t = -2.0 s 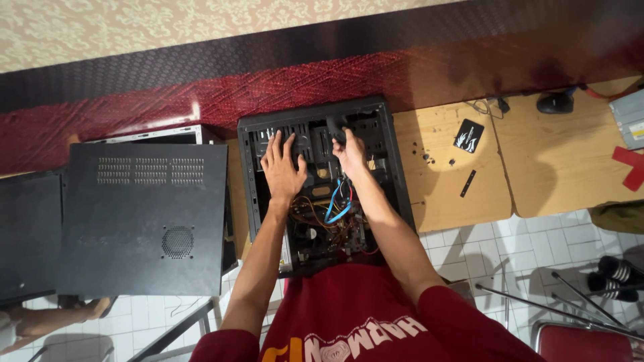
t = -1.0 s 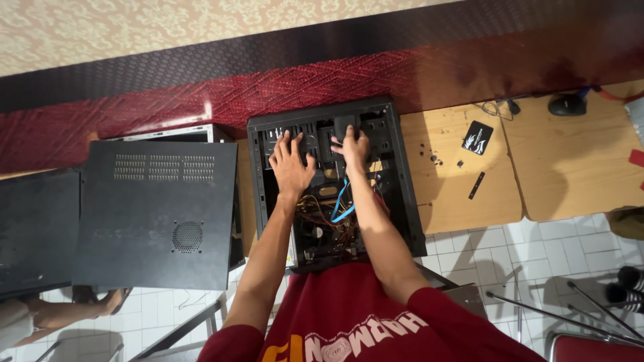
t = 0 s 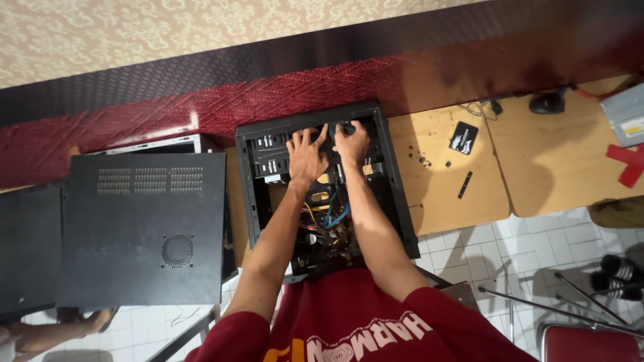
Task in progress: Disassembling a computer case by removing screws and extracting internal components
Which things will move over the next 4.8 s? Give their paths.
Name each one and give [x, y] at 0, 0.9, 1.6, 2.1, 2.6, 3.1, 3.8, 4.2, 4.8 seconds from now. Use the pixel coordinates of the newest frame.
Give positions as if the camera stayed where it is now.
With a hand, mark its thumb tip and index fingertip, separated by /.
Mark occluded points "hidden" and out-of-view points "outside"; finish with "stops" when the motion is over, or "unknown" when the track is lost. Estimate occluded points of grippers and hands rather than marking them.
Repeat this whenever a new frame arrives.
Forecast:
black mouse pad: [347, 128] [336, 134] [348, 128] [357, 127] [333, 139] [507, 144] [512, 161] [484, 172] [484, 172]
left hand: [322, 156]/[327, 126] [323, 153]/[324, 126] [318, 154]/[319, 126] [320, 157]/[321, 127] [324, 159]/[324, 135] [296, 195]/[304, 174] [278, 202]/[272, 176] [298, 145]/[293, 123] [293, 147]/[286, 122]
right hand: [339, 125]/[346, 121] [322, 138]/[339, 130] [349, 126]/[354, 124] [356, 124]/[356, 125] [333, 138]/[337, 136] [504, 141]/[497, 145] [490, 137]/[509, 159] [340, 125]/[339, 107] [380, 119]/[373, 108]

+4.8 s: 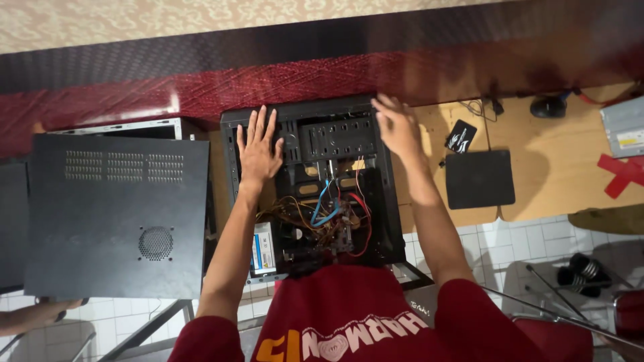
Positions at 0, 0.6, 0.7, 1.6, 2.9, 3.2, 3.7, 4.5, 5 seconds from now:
black mouse pad: [479, 179] [481, 180] [480, 181] [410, 110] [400, 146] [413, 186] [406, 163] [524, 157] [524, 157]
left hand: [281, 140]/[275, 111] [289, 144]/[277, 112] [288, 145]/[277, 113] [298, 161]/[295, 136] [304, 160]/[300, 133] [305, 161]/[301, 133] [306, 162]/[301, 134] [304, 165]/[301, 138] [300, 167]/[297, 141]
right hand: [378, 115]/[371, 103] [463, 186]/[500, 212] [465, 188]/[501, 213] [403, 138]/[414, 131] [387, 168]/[393, 168] [399, 206]/[394, 212] [390, 188]/[394, 185] [465, 191]/[463, 194] [454, 219]/[470, 211]

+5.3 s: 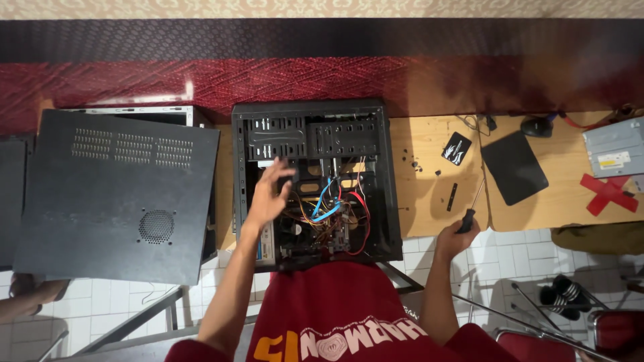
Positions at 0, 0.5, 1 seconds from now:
screwdriver with dark green handle: [469, 215] [419, 144] [367, 138]
left hand: [290, 182]/[297, 171] [328, 173]/[315, 169] [331, 173]/[326, 169]
right hand: [461, 220]/[474, 216] [415, 142]/[428, 137] [365, 141]/[368, 128]

